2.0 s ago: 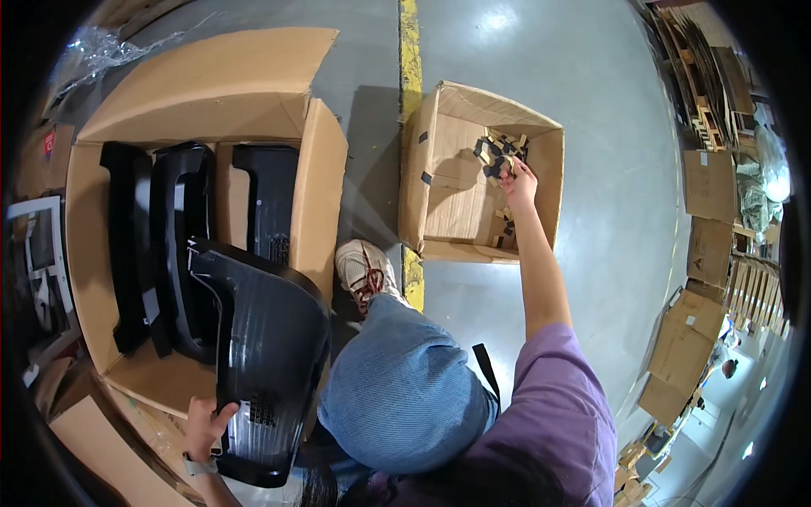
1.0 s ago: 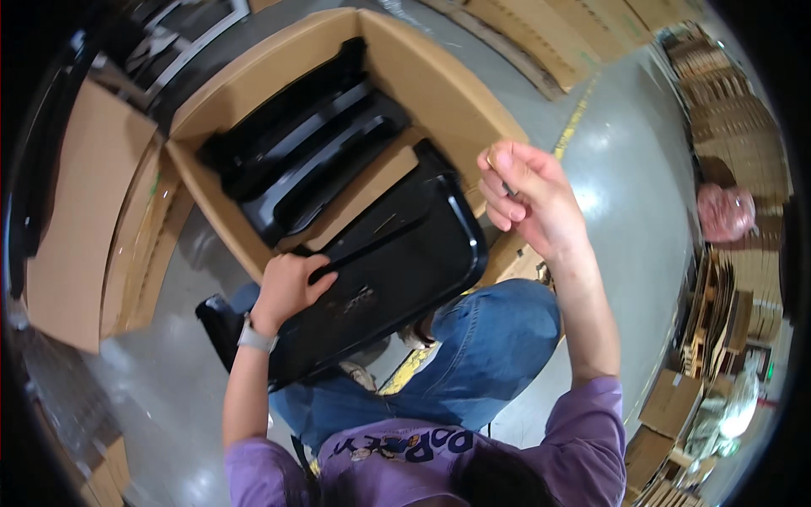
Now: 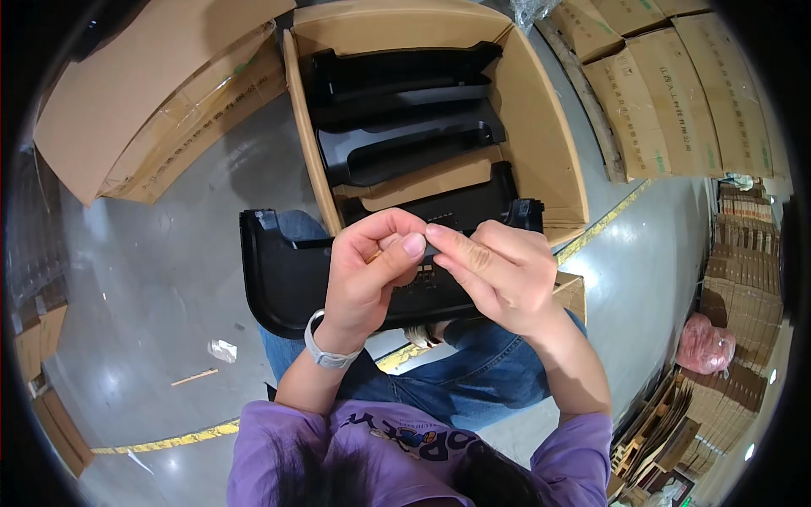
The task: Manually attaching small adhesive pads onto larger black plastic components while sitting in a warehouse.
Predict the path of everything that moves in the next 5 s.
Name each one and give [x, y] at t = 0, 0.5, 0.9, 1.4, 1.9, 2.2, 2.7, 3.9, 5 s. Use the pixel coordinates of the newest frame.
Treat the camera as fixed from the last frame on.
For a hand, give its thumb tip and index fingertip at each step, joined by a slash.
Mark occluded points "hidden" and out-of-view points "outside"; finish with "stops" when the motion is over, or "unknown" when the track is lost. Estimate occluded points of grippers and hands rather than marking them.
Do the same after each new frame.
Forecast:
black plastic panel: [412, 285] [412, 285] [412, 285] [412, 285] [412, 285] [412, 285] [412, 285] [412, 285] [396, 273]
small dark adhesive pad: [427, 246] [421, 235] hidden hidden hidden hidden [402, 216] [406, 207] [438, 263]
left hand: [415, 238]/[423, 242] [412, 230]/[416, 231] [360, 218]/[374, 228] [349, 210]/[366, 217] [355, 207]/[371, 210] [359, 207]/[373, 211] [399, 215]/[393, 216] [396, 208]/[398, 223] [378, 224]/[363, 214]
right hand: [439, 261]/[430, 228] [440, 252]/[432, 216] [420, 255]/[394, 213] [407, 242]/[387, 215] [410, 246]/[398, 208] [407, 246]/[396, 204] [421, 231]/[417, 203] [430, 227]/[430, 215] [441, 261]/[447, 263]

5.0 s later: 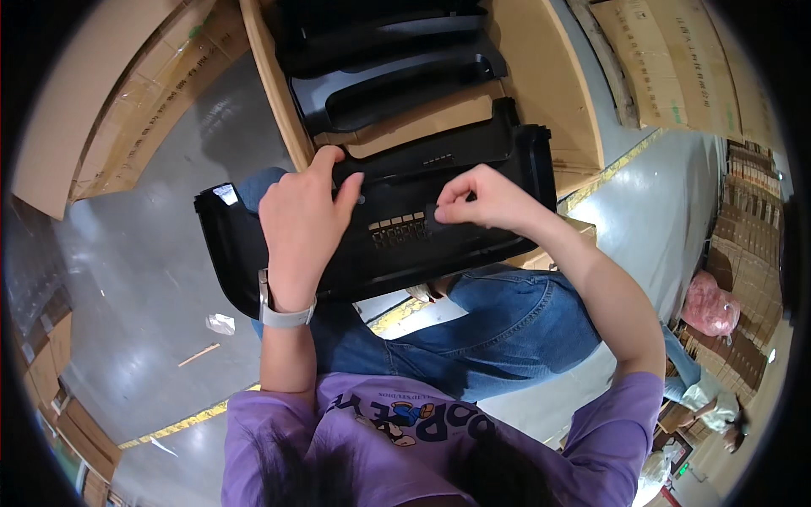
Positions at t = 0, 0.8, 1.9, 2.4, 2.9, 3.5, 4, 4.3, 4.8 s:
left hand: [356, 176]/[337, 166] [334, 187]/[321, 190] [273, 181]/[267, 172] [358, 288]/[351, 280] unknown
right hand: [437, 214]/[445, 216] [438, 229]/[441, 228] [439, 227]/[457, 213] [452, 231]/[463, 221] [554, 290]/[570, 291] [536, 324]/[549, 322] outside [605, 482]/[601, 476] [631, 273]/[614, 280]

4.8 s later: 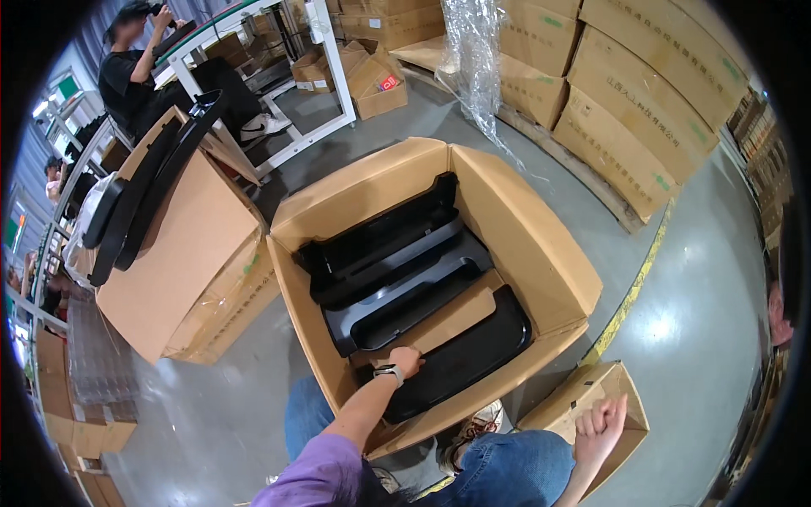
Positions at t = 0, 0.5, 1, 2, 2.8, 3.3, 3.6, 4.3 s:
black plastic panel: [459, 359] [429, 317] [397, 403] stops
strip of adhesive pads: hidden [602, 405] [487, 411] [386, 414] [395, 421] [384, 425] [376, 425] [375, 427]
small dark adhesive pad: hidden hidden hidden hidden [364, 395] [358, 396] [351, 398] [348, 399]
left hand: [426, 363]/[415, 359] [377, 305]/[363, 301] [358, 379]/[348, 367] [381, 397]/[382, 398] [357, 396]/[359, 393] [355, 398]/[356, 394] [345, 400]/[348, 394] [342, 402]/[349, 396]
right hand: [631, 402]/[611, 417] [617, 373]/[599, 382] [495, 371]/[461, 380] [377, 384]/[369, 360] [369, 385]/[369, 379] [359, 389]/[356, 381] [352, 389]/[347, 383] [349, 391]/[344, 383]

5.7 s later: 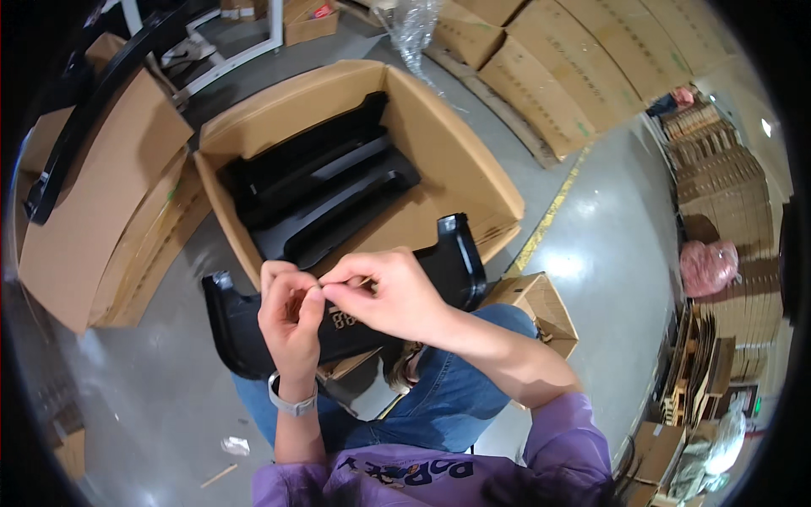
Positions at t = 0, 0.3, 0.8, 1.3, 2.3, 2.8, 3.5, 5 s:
small dark adhesive pad: [322, 286] [337, 248] [306, 274] [316, 294] [389, 308] [384, 309] [384, 308] hidden
left hand: [322, 287]/[315, 291] [281, 283]/[281, 296] [288, 272]/[301, 277] [310, 289]/[312, 298] [334, 323]/[320, 294] [339, 326]/[321, 296] [342, 324]/[321, 296] [337, 312]/[316, 305]
right hand: [330, 290]/[328, 286] [349, 240]/[348, 242] [324, 302]/[333, 296] [327, 283]/[331, 281] [392, 302]/[393, 304] [387, 301]/[388, 300] [385, 301]/[388, 300] [370, 298]/[388, 295]

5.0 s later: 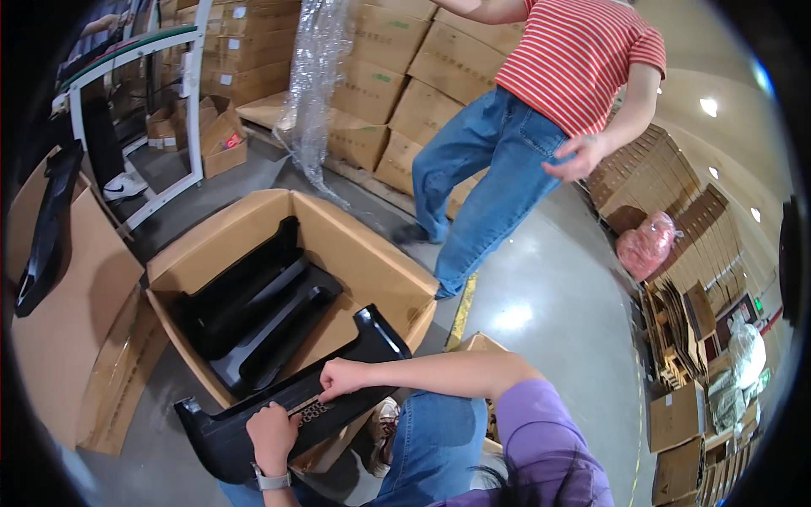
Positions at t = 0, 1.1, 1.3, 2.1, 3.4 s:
left hand: [296, 419]/[276, 416] [302, 397]/[309, 405] [294, 393]/[300, 404] [269, 395]/[274, 403] [297, 425]/[284, 431]
right hand: [321, 401]/[336, 395] [280, 379]/[277, 377] [278, 376]/[274, 373] [266, 365]/[260, 367] [338, 403]/[347, 400]

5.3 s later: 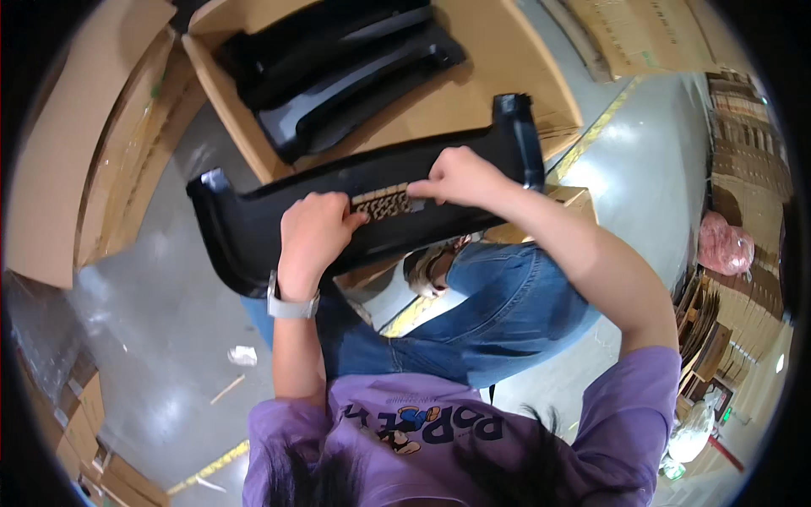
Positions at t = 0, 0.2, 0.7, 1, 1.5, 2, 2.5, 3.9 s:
black plastic panel: [378, 205] [358, 209] [361, 225] [278, 121] hidden hidden hidden hidden
black plastic panel: [365, 93] [365, 93] [365, 93] [365, 93] [365, 93] [365, 93] [362, 93] [381, 218]
left hand: [357, 223]/[338, 226] [346, 227]/[325, 231] [354, 286]/[338, 280] [185, 313]/[155, 332] unknown
right hand: [412, 198]/[437, 198] [396, 209]/[420, 202] [452, 182]/[480, 188] [630, 262]/[626, 268] [496, 250]/[516, 253] [547, 246]/[551, 243] [589, 274]/[588, 253] [558, 193]/[540, 181]

